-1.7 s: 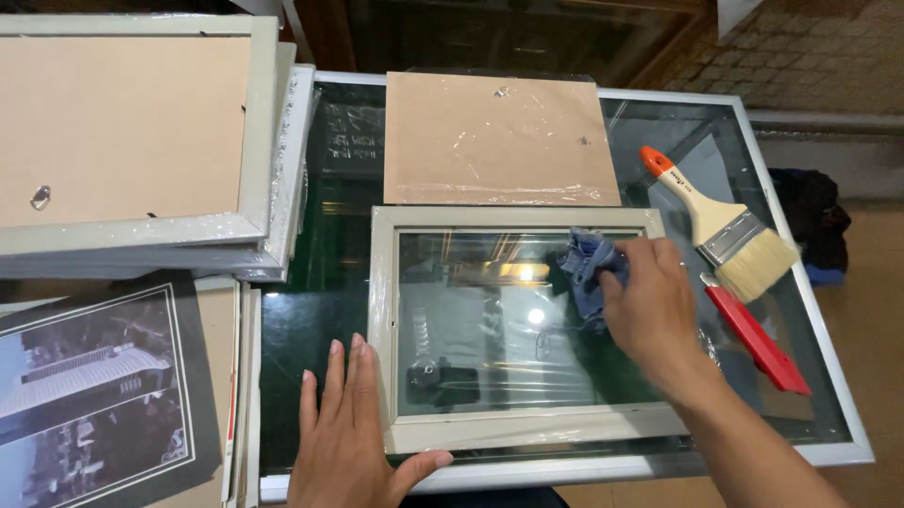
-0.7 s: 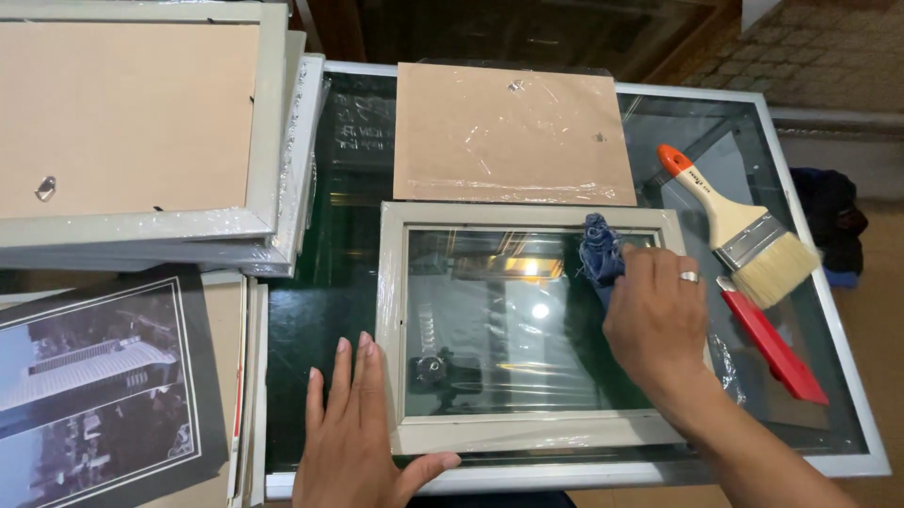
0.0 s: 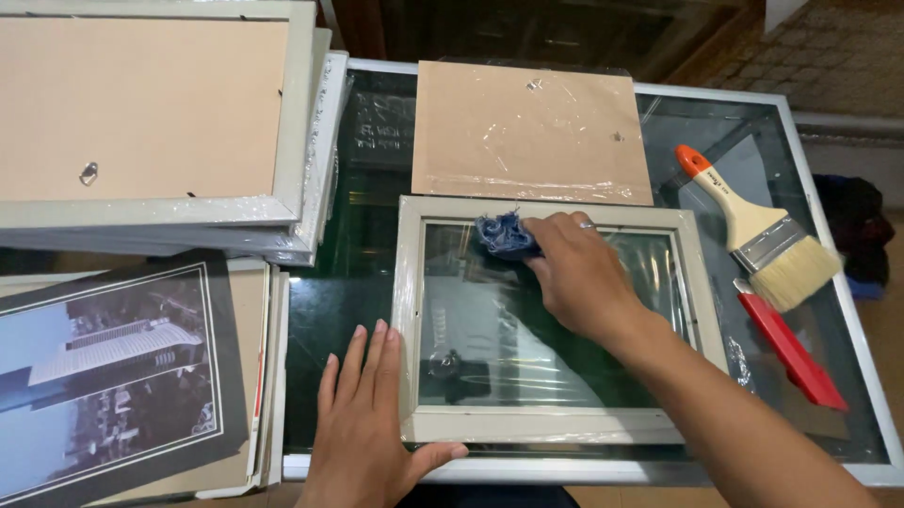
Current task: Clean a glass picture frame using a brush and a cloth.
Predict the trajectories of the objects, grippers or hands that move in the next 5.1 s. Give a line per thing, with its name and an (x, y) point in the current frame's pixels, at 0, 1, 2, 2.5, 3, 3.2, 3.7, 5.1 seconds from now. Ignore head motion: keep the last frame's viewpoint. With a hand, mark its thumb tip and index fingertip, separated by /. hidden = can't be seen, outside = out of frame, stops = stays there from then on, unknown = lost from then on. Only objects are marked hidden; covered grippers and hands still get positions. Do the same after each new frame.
blue denim cloth: (506, 236) (593, 280) (502, 325) (470, 289) (638, 273) (454, 269) (673, 280) (626, 284)
left hand: (469, 447)/(393, 333) (476, 444)/(396, 335) (469, 442)/(403, 334) (466, 445)/(407, 334) (466, 442)/(407, 332) (463, 441)/(407, 332) (458, 454)/(405, 324) (451, 456)/(417, 314)
right hand: (534, 277)/(521, 238) (579, 301)/(593, 239) (504, 343)/(523, 316) (477, 326)/(495, 307) (626, 299)/(647, 285) (461, 309)/(473, 288) (659, 287)/(682, 280) (661, 316)/(631, 282)

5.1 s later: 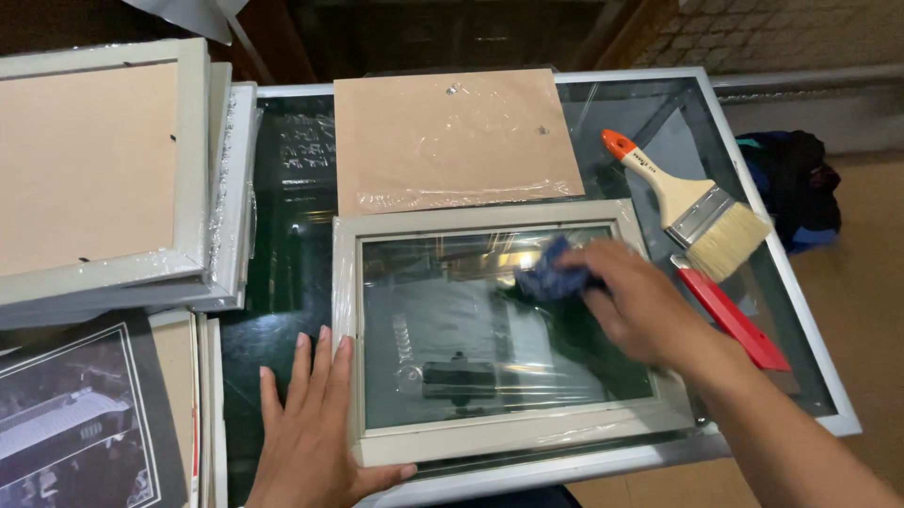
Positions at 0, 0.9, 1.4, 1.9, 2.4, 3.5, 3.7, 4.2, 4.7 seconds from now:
blue denim cloth: (552, 274) (429, 296) (390, 247) (371, 414) (441, 253) (466, 367) (379, 387) (565, 335) (437, 348)
left hand: (412, 474)/(343, 339) (429, 472)/(339, 341) (428, 473)/(331, 346) (420, 474)/(332, 347) (427, 466)/(339, 341) (426, 462)/(335, 335) (428, 463)/(335, 338) (431, 466)/(340, 339) (422, 471)/(316, 337)
right hand: (590, 302)/(556, 271) (476, 327)/(432, 302) (414, 288)/(382, 256) (411, 441)/(365, 416) (458, 282)/(453, 258) (522, 384)/(465, 379) (418, 404)/(376, 394) (610, 351)/(560, 339) (489, 358)/(431, 343)

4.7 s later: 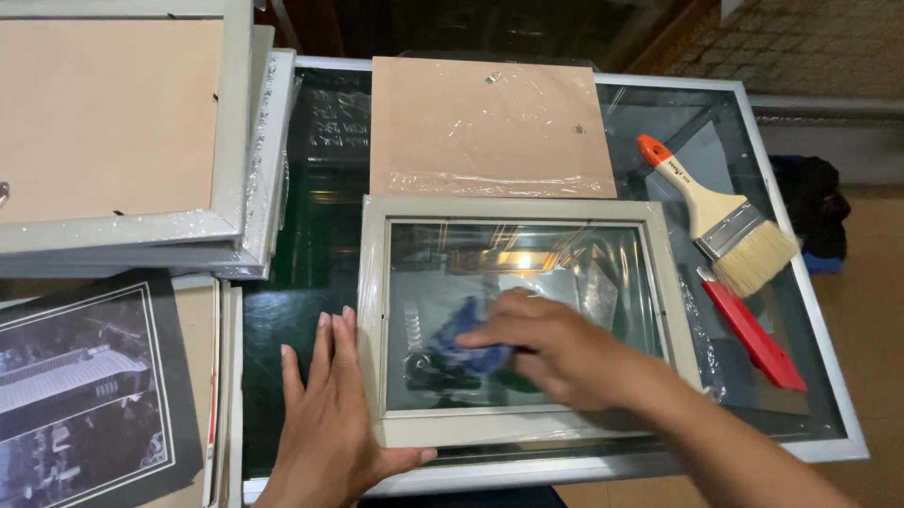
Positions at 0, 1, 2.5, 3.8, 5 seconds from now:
blue denim cloth: (469, 340) (603, 288) (571, 250) (404, 349) (431, 257)
left hand: (433, 462)/(346, 319) (444, 465)/(364, 321) (442, 463)/(364, 323) (441, 462)/(359, 330) (442, 462)/(360, 335)
right hand: (518, 355)/(466, 334) (632, 313)/(598, 284) (572, 277)/(577, 247) (438, 357)/(401, 345) (466, 297)/(433, 252)

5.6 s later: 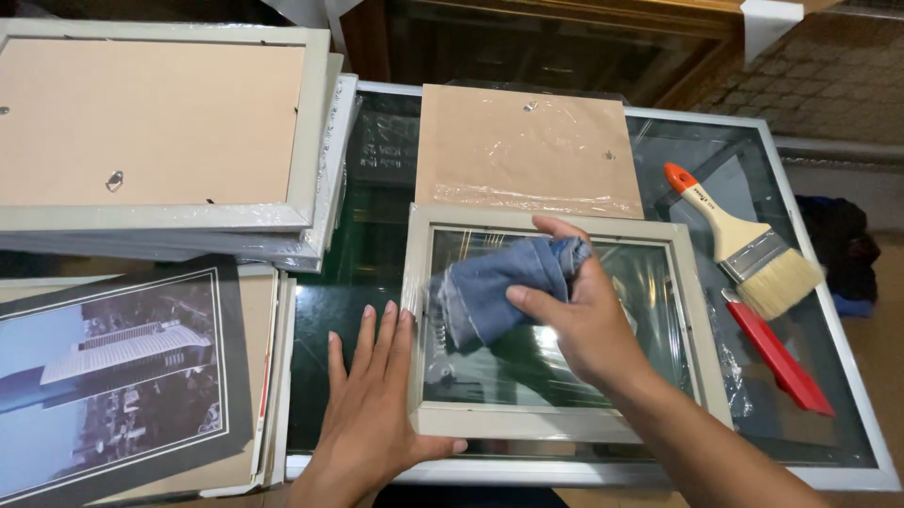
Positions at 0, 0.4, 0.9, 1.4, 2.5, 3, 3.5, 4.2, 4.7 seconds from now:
blue denim cloth: (501, 286) (560, 298) (493, 303) (551, 305) (625, 272) (508, 286) (528, 309) (553, 304) (565, 325)
left hand: (466, 450)/(403, 315) (464, 446)/(402, 315) (466, 450)/(402, 321) (467, 449)/(406, 313) (470, 451)/(409, 312) (467, 450)/(411, 312) (507, 324)/(497, 299) (532, 308)/(497, 321) (565, 356)/(509, 247)
right hand: (511, 296)/(528, 232) (574, 300)/(609, 238) (528, 291)/(524, 243) (599, 299)/(605, 247) (646, 284)/(660, 268) (517, 325)/(529, 308) (561, 301)/(530, 297) (577, 315)/(581, 264) (581, 298)/(564, 285)

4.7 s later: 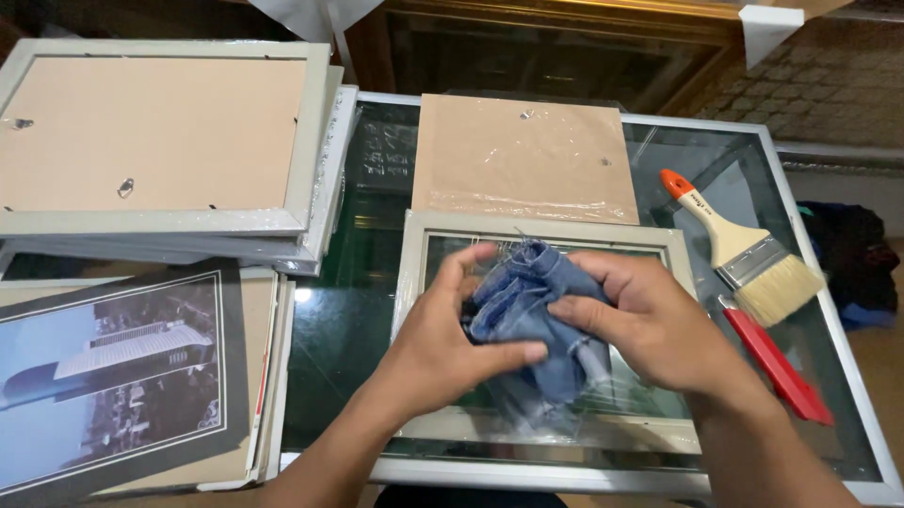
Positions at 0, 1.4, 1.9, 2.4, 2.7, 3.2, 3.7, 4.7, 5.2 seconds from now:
blue denim cloth: (537, 325) (663, 273) (450, 276) (452, 378) (506, 262) (534, 275) (565, 263) (630, 273) (514, 313)
left hand: (534, 354)/(486, 248) (421, 312)/(411, 266) (408, 314)/(398, 270) (403, 312)/(404, 268) (415, 311)/(406, 266) (411, 308)/(402, 263) (417, 308)/(409, 262) (416, 308)/(406, 263) (492, 321)/(496, 300)
right hand: (552, 298)/(537, 284) (650, 289)/(657, 287) (467, 307)/(474, 277) (496, 394)/(451, 363) (532, 290)/(507, 249) (560, 304)/(531, 274) (595, 295)/(560, 260) (644, 294)/(635, 258) (548, 314)/(522, 282)

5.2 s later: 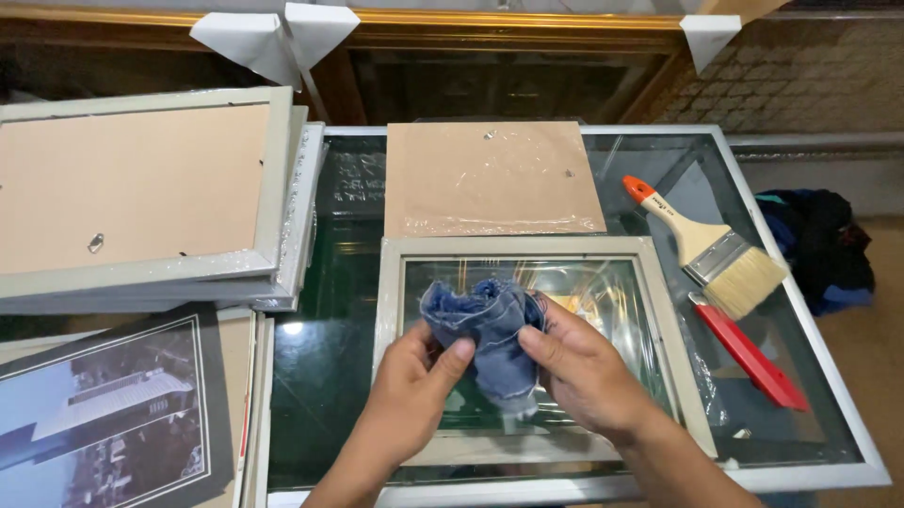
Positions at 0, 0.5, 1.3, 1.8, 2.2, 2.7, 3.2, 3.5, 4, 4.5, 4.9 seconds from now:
blue denim cloth: (490, 333) (511, 361) (546, 260) (644, 262) (659, 352) (594, 398) (444, 360) (621, 363) (610, 365) (500, 311) (624, 283)
left hand: (468, 344)/(474, 321) (519, 357)/(506, 331) (534, 289)/(527, 275) (620, 282)/(619, 274) (633, 359)/(634, 358) (589, 378)/(580, 394) (388, 348)/(453, 346) (619, 338)/(624, 345) (596, 333)/(601, 349) (459, 321)/(484, 302) (582, 298)/(585, 281)
right hand: (520, 332)/(495, 302) (521, 352)/(525, 313) (645, 269)/(651, 258) (653, 270)/(645, 252) (642, 263)/(649, 252) stops

